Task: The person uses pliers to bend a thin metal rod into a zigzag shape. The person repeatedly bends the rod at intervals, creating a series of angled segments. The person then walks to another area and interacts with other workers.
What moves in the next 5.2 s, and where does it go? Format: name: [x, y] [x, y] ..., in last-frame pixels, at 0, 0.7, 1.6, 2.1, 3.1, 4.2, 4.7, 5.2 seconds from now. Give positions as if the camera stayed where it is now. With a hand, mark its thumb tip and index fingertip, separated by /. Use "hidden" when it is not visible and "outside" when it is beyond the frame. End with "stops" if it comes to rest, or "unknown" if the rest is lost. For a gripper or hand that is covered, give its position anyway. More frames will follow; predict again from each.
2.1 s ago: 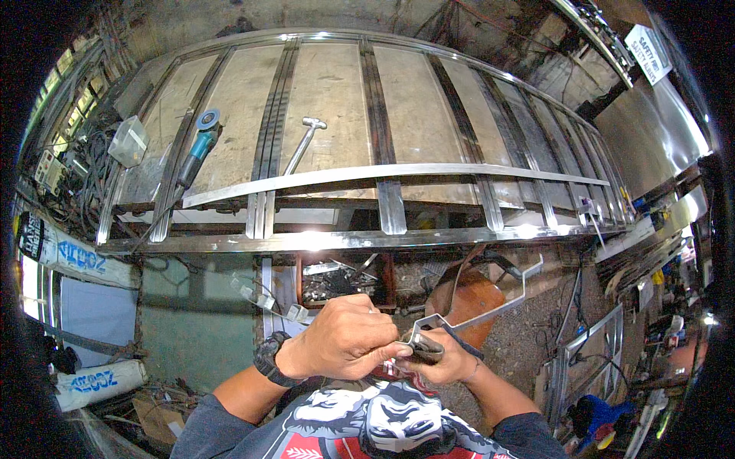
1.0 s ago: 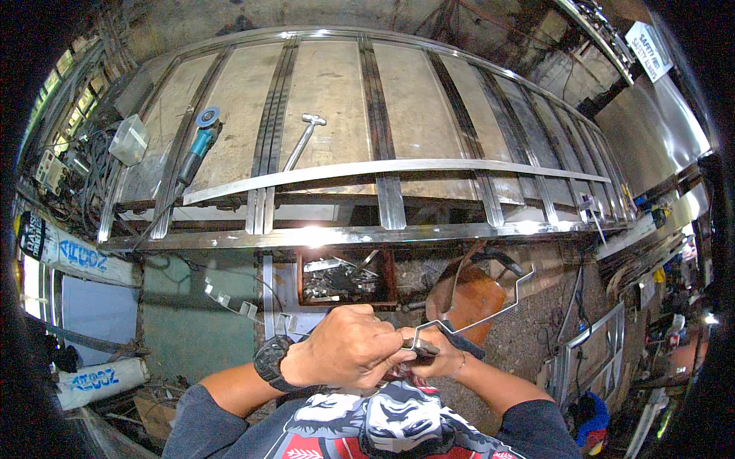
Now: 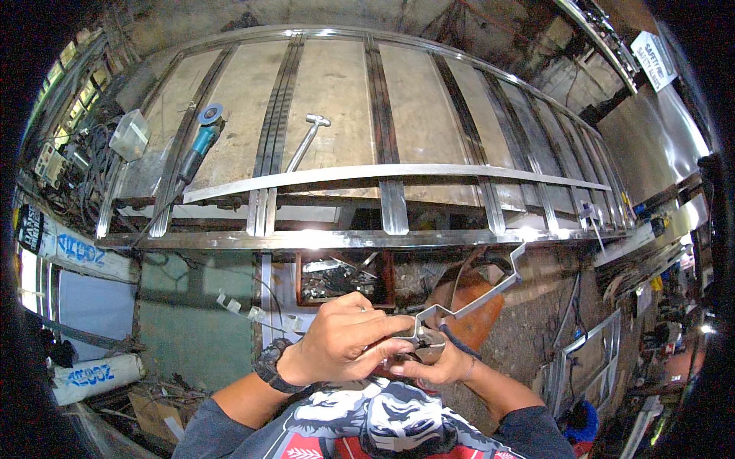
zigzag bent metal strip: [416, 325] [419, 314] [363, 222] [360, 214] [412, 261] [398, 245] [406, 249] [420, 262]
locking pliers: [427, 340] [427, 330] [424, 314] [422, 313] [487, 255] [475, 261] [467, 259] [464, 265]
left hand: [405, 350]/[411, 331] [410, 336]/[417, 315] [327, 229]/[342, 228] [325, 219]/[344, 210] [399, 294]/[412, 266] [375, 271]/[380, 259] [396, 273]/[394, 244] [394, 291]/[415, 246]
right hand: [395, 372]/[385, 356] [399, 354]/[392, 329] [410, 318]/[408, 322] [415, 324]/[407, 314] [456, 263]/[472, 221] [486, 247]/[469, 234] [478, 249]/[462, 236] [480, 251]/[467, 240]

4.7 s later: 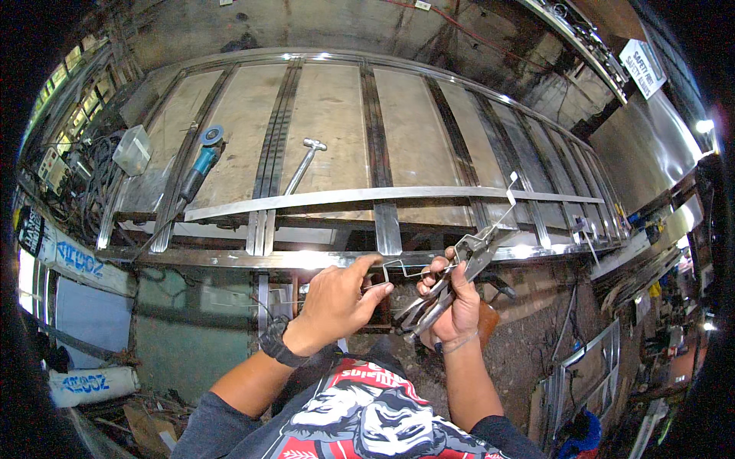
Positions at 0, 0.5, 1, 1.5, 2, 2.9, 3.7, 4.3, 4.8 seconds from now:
zigzag bent metal strip: [396, 266] [409, 279] [412, 284] [385, 249] [322, 233] [243, 333] [191, 339] [184, 434] [165, 396]
locking pliers: [457, 275] [454, 281] [443, 282] [456, 285] [419, 266] [347, 171] [372, 155] hidden hidden
steel ball-peen hammer: [303, 165] [303, 165] [303, 165] [303, 165] [303, 165] [303, 165] [321, 163] [233, 160] [108, 422]
left hand: [387, 289]/[385, 261] [386, 306]/[404, 263] [402, 304]/[409, 278] [375, 272]/[368, 287] [301, 253]/[316, 276] [266, 360]/[266, 355] [209, 359]/[210, 354] [203, 437]/[200, 432] [175, 401]/[173, 399]
right hand: [465, 265]/[449, 253] [467, 267]/[454, 257] [452, 268]/[443, 260] [437, 278]/[434, 271] [413, 289]/[423, 260] [344, 161]/[342, 159] [336, 155]/[339, 153] [287, 126]/[282, 130] [145, 382]/[149, 376]

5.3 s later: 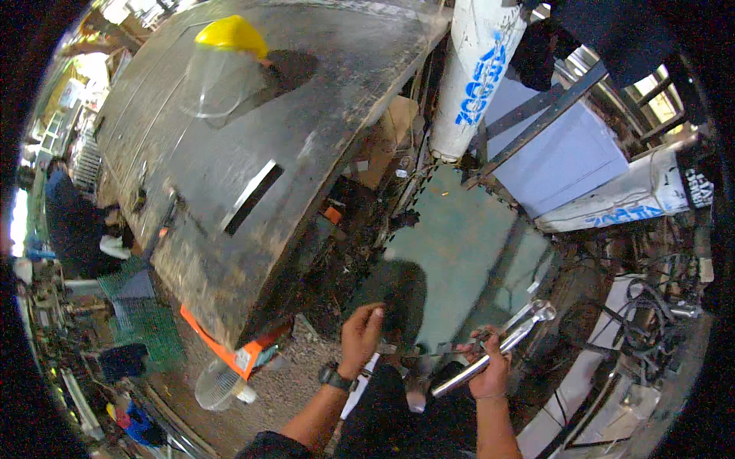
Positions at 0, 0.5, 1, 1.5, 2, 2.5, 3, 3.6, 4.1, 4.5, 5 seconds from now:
zigzag bent metal strip: [473, 343] [457, 260] [458, 272] [449, 264] [453, 285] [490, 242] [479, 240] [378, 285] [321, 289] [297, 301] [304, 286]
steel ball-peen hammer: [500, 347] [473, 168] [461, 204] [461, 192] [477, 200] [500, 174] [476, 229] [313, 326] [293, 307] [317, 282] [334, 303]
thick rusty metal ring: hidden hidden [341, 206] [342, 189] [396, 228] [378, 291] [294, 322] [272, 285] stops
left hand: [381, 313]/[381, 306] [367, 243]/[357, 238] [358, 228]/[347, 220] [337, 183]/[334, 188] [398, 246]/[397, 230] [398, 354]/[375, 327] [338, 346]/[326, 334] [307, 313]/[290, 293] [349, 300]/[335, 304] [325, 313]/[336, 316] [316, 311]/[318, 306]
right hand: [492, 332]/[488, 325] [479, 244]/[474, 246] [466, 262]/[461, 268] [460, 254]/[457, 257] [471, 266]/[468, 270] [504, 216]/[504, 217] [489, 211]/[487, 206] [376, 272]/[374, 266] [313, 291]/[315, 287] [328, 282]/[326, 277] [361, 293]/[355, 282]

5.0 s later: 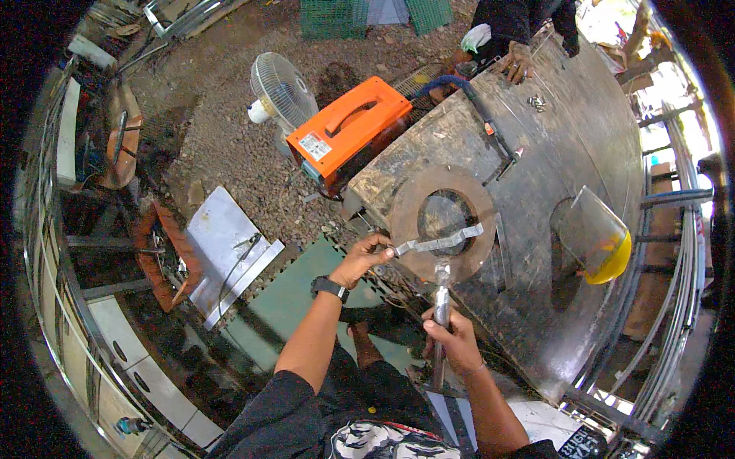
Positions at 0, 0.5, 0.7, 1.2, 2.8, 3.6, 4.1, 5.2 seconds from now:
steel ball-peen hammer: [441, 316] [428, 285] [433, 288] [441, 297] [420, 284] [419, 283] [415, 277] [411, 281]
right hand: [425, 323]/[427, 311] [417, 292]/[424, 277] [418, 296]/[430, 277] [416, 306]/[438, 284] [413, 296]/[431, 266] [413, 298]/[428, 267] [411, 292]/[425, 264] [412, 301]/[420, 267]

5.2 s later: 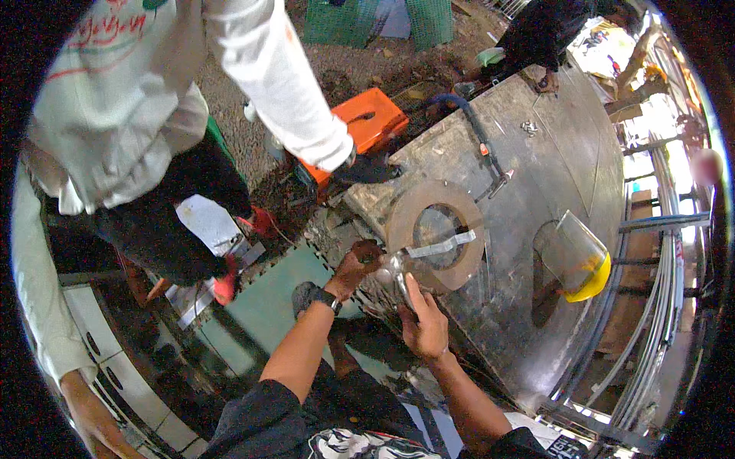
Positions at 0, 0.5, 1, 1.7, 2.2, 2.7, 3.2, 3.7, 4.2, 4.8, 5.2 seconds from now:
zigzag bent metal strip: [413, 252] [429, 273] [477, 288] [486, 312] [415, 367] outside outside outside outside hidden outside
steel ball-peen hammer: [403, 289] [505, 323] [509, 315] [533, 366] [533, 366] [533, 366] [533, 366] hidden hidden hidden hidden
left hand: [386, 260]/[381, 252] [400, 302]/[391, 298] [470, 320]/[456, 317] [465, 355]/[441, 353] [383, 405]/[367, 401] outside/[329, 451] outside outside outside/[423, 407] outside/[456, 458] outside/[452, 433]
right hand: [403, 309]/[412, 277] [493, 332]/[510, 320] [504, 324]/[521, 312] [505, 339]/[501, 317] [403, 398]/[419, 383] outside unknown

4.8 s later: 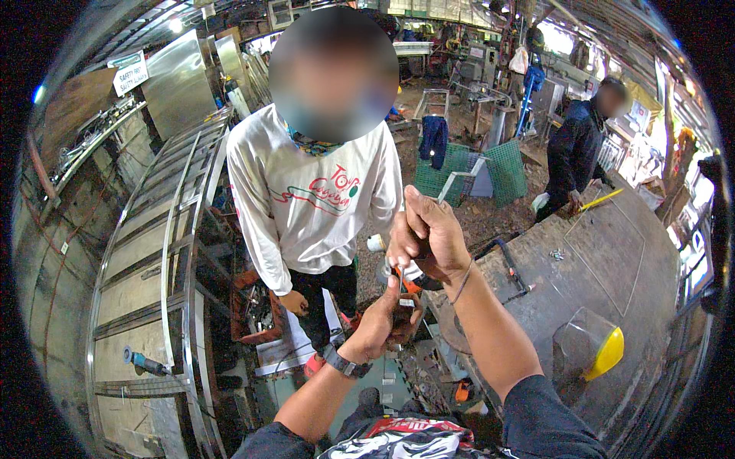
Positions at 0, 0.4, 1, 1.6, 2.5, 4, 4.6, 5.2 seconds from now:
zigzag bent metal strip: [411, 273] [406, 275] [442, 270] [459, 238] [466, 275] [143, 334] [159, 340] [151, 337]
left hand: [388, 274]/[413, 313] [387, 278]/[414, 308] [419, 268]/[442, 309] [440, 238]/[468, 266] [458, 288]/[464, 298] [150, 351]/[154, 334] [162, 348]/[167, 346] [152, 336]/[159, 341]
right hand: [413, 188]/[430, 233] [412, 197]/[428, 237] [453, 195]/[465, 229] [514, 183]/[489, 185] [474, 268]/[473, 256] [219, 309]/[212, 304] [176, 275]/[172, 269] [165, 273]/[170, 275]

